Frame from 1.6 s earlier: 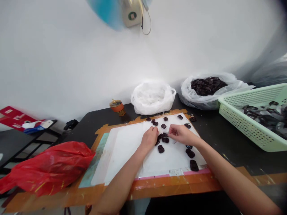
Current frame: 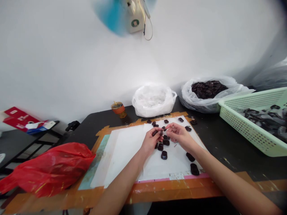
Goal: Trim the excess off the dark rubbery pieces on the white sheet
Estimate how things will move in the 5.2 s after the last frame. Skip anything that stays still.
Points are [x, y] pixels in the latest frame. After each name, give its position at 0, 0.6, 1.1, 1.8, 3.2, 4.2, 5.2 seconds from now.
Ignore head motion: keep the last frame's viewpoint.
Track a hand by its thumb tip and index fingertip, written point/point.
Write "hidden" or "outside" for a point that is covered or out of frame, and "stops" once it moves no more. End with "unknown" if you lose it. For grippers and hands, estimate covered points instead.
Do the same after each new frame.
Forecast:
left hand: [163, 132]/[162, 130] [162, 131]/[163, 131] [163, 132]/[164, 132] [164, 135]/[165, 134] [166, 131]/[162, 124] [166, 137]/[165, 129] [166, 134]/[164, 127]

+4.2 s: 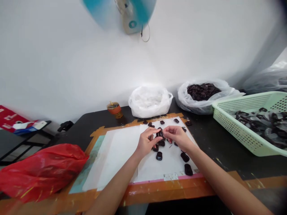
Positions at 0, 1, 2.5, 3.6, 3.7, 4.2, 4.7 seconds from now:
left hand: [162, 138]/[161, 130] [161, 135]/[160, 128] [160, 136]/[160, 131] [162, 140]/[161, 135] [162, 140]/[159, 135] [158, 134]/[159, 133] [158, 135]/[158, 136]
right hand: [164, 132]/[164, 134] [163, 131]/[163, 128] [164, 132]/[164, 133] [164, 135]/[162, 131] [164, 136]/[160, 129] [163, 134]/[162, 132] [162, 136]/[159, 135]

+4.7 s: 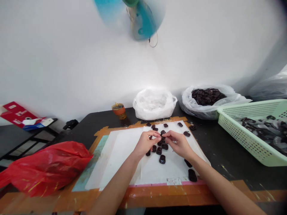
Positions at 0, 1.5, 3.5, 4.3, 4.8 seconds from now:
left hand: [162, 137]/[161, 139] [161, 138]/[161, 139] [162, 134]/[162, 129] [164, 136]/[163, 134] [165, 137]/[164, 134]
right hand: [166, 139]/[163, 138] [166, 141]/[163, 139] [167, 134]/[164, 129] [167, 134]/[167, 138] [167, 134]/[167, 138]

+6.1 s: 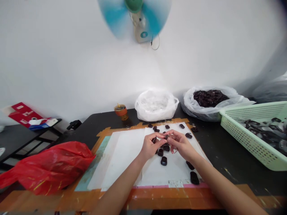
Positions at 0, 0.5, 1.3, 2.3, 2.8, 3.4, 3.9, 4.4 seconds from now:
red plastic bag: [52, 167] [52, 167] [52, 167] [52, 167] [52, 167] [99, 151] [90, 158] [82, 150]
left hand: [167, 141]/[165, 139] [163, 139]/[164, 139] [164, 135]/[163, 139] [151, 130]/[155, 133] [52, 151]/[40, 148] [74, 153]/[75, 154] [58, 177]/[60, 168] [54, 167]/[43, 157]
right hand: [168, 138]/[166, 136] [164, 143]/[162, 138] [165, 142]/[165, 142] unknown

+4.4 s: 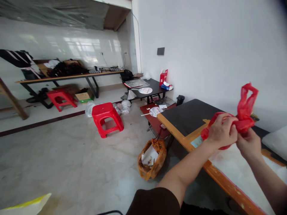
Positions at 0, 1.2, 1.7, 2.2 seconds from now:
red plastic bag: [229, 125] hidden hidden [232, 153]

